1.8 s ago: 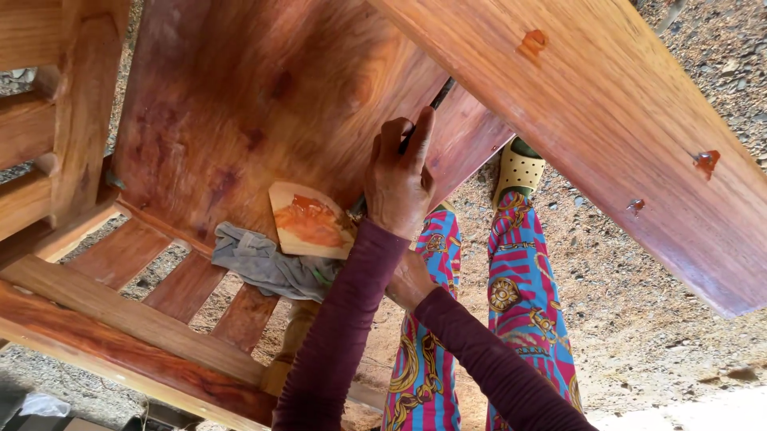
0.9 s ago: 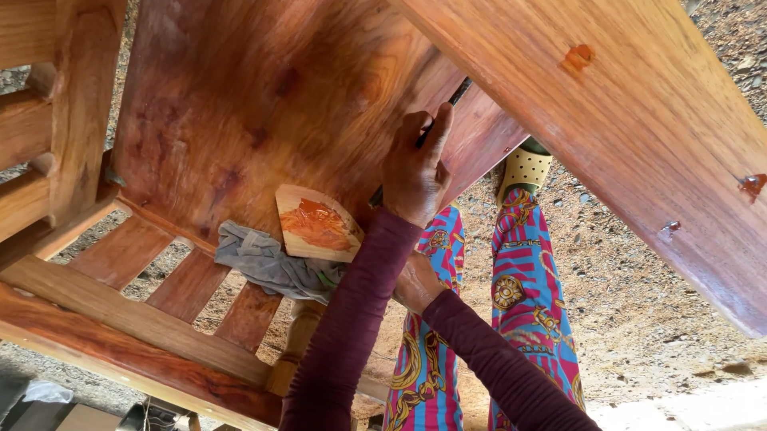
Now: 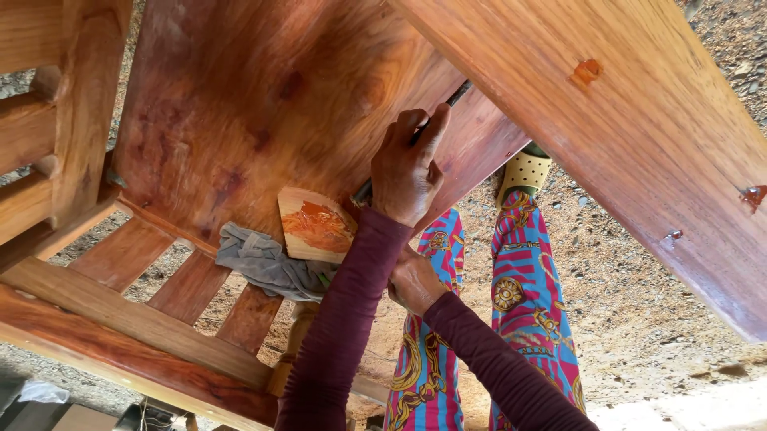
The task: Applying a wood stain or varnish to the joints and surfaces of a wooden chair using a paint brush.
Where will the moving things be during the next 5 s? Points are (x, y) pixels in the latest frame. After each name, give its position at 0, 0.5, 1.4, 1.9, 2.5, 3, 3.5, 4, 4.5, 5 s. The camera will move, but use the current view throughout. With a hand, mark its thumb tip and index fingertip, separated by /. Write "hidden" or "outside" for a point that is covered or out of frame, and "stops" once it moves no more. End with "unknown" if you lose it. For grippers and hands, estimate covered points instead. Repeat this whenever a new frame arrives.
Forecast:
dark-handled narrow chisel: (415, 138) (396, 137) (294, 277) (308, 281) (419, 148) (425, 138) (420, 129) (430, 136) (404, 117) (406, 123)
wooden palette with orange putty: (319, 226) (316, 226) (345, 215) (347, 215) (334, 209) (333, 207) stops
left hand: (431, 162)/(442, 104) (403, 154)/(421, 100) (311, 284)/(301, 248) (320, 291)/(313, 256) (418, 173)/(428, 131) (433, 151)/(446, 103) (431, 151)/(445, 95) (439, 159)/(454, 108) (416, 132)/(426, 79) (423, 147)/(436, 87)
right hand: (396, 284)/(387, 270) (395, 281)/(380, 258) (424, 254)/(408, 226) (418, 248)/(409, 227) (424, 245)/(416, 226) (426, 244)/(419, 225) (420, 238)/(420, 232) (425, 243)/(415, 224) (418, 238)/(414, 228) (419, 239)/(413, 225)

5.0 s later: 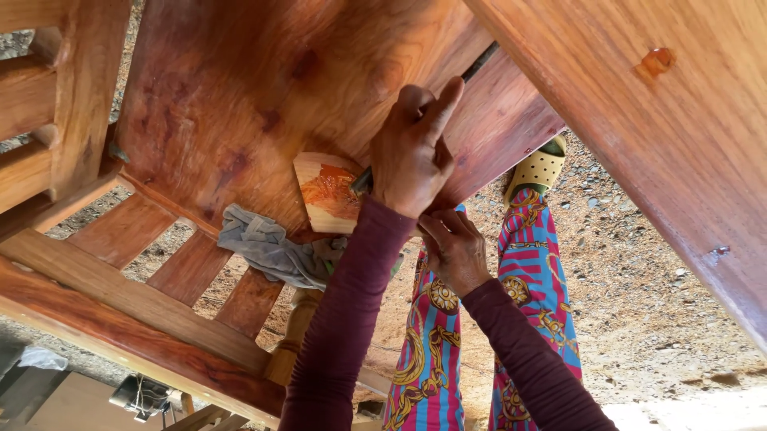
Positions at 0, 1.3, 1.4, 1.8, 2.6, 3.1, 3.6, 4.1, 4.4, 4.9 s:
dark-handled narrow chisel: (425, 114) (444, 137) (448, 135) (448, 123) (433, 106) (437, 105) (414, 84) (406, 98) (445, 108) (467, 107)
left hand: (440, 140)/(461, 76) (457, 161)/(465, 102) (459, 157)/(469, 100) (459, 147)/(471, 89) (438, 133)/(455, 77) (436, 128)/(456, 76) (416, 108)/(437, 52) (408, 109)/(422, 56) (445, 113)/(447, 76) (472, 112)/(466, 78)

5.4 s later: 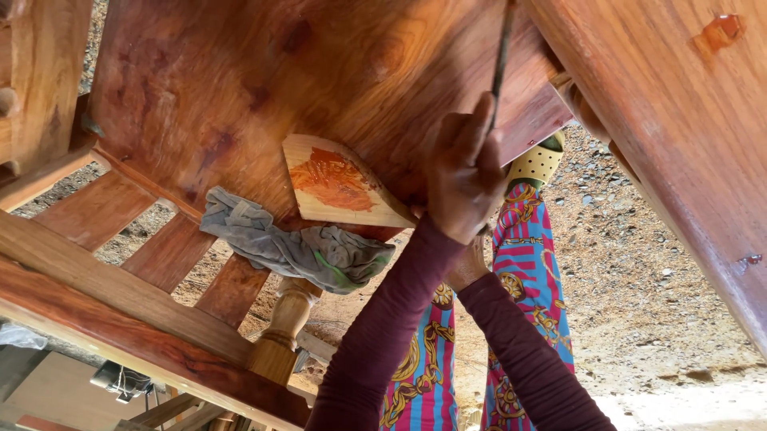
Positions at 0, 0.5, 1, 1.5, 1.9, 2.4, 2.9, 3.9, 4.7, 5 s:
dark-handled narrow chisel: (493, 116) (442, 92) (412, 66) (441, 83) (431, 89) (446, 117) (470, 173) (452, 137) (475, 182) (477, 181)
left hand: (493, 131)/(487, 91) (434, 118)/(460, 61) (414, 97)/(443, 33) (443, 114)/(460, 52) (440, 126)/(453, 65) (453, 155)/(470, 95) (479, 202)/(505, 163) (491, 160)/(513, 134) (503, 186)/(514, 155) (506, 177)/(514, 154)
right hand: (424, 232)/(419, 208) (426, 227)/(428, 219) (423, 226)/(420, 209) (429, 229)/(427, 216) (428, 230)/(425, 218) (428, 237)/(429, 223) (419, 241)/(430, 212) (432, 235)/(435, 229) (421, 247)/(437, 216) (417, 247)/(438, 216)

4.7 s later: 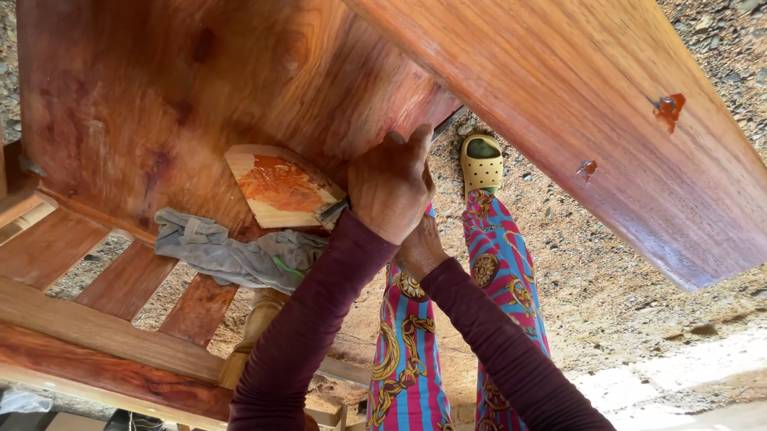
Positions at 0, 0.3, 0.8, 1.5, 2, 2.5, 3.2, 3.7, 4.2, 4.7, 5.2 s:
dark-handled narrow chisel: (395, 162) (396, 161) (361, 141) (354, 61) (295, 131) (177, 367) (271, 347) outside outside outside outside
wooden palette with orange putty: (283, 188) (283, 188) (279, 192) (274, 185) (326, 208) (279, 200) (465, 265) (458, 336) (448, 424) outside outside
grey rag with green trim: (242, 255) (242, 255) (242, 255) (242, 255) (242, 255) (242, 255) (248, 293) outside outside stops
left hand: (424, 162)/(426, 130) (424, 153)/(424, 129) (398, 150)/(411, 117) (396, 93)/(421, 64) (307, 162)/(329, 112) (183, 362)/(170, 347) (287, 311)/(245, 301) outside outside outside outside
right hand: (376, 238)/(386, 206) (371, 239)/(386, 205) (376, 227)/(379, 213) (369, 223)/(375, 207) (369, 225)/(377, 209) (342, 234)/(359, 225) (542, 326)/(547, 316) unknown

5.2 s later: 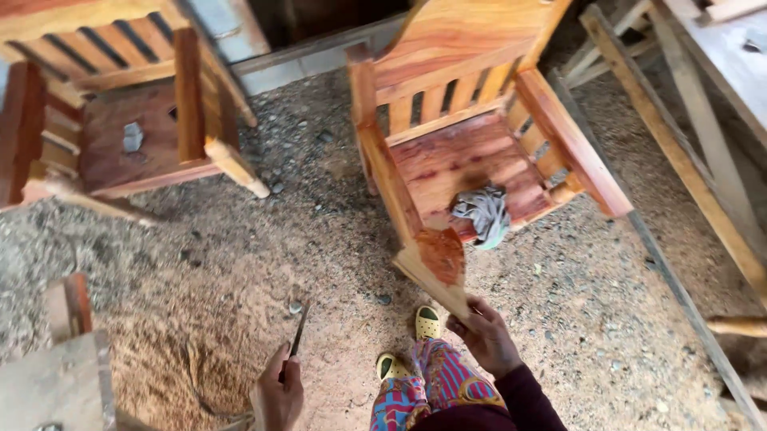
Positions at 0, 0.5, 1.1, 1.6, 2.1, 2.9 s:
dark-handled narrow chisel: (286, 365) (363, 275) (411, 190) (405, 181) (403, 194) (348, 191)
wooden palette with orange putty: (436, 266) (472, 230) (476, 217) (453, 217) (455, 221) (457, 255)
left hand: (292, 359)/(285, 346) (384, 265)/(386, 251) (442, 191)/(428, 198) (437, 181)/(429, 184) (437, 200)/(426, 202) (349, 195)/(358, 185)
right hand: (470, 316)/(461, 300) (481, 288)/(478, 259) (473, 272)/(480, 241) (443, 276)/(455, 245) (440, 275)/(455, 246) (445, 302)/(455, 282)

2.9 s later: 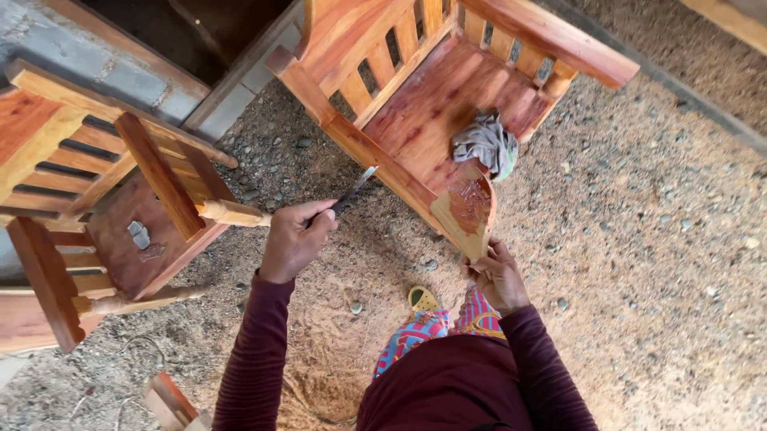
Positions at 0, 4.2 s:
dark-handled narrow chisel: (328, 212) (307, 83)
wooden palette with orange putty: (467, 211) (500, 169)
left hand: (331, 215)/(336, 201) (318, 85)/(325, 72)
right hand: (476, 262)/(478, 237) (512, 200)/(508, 182)

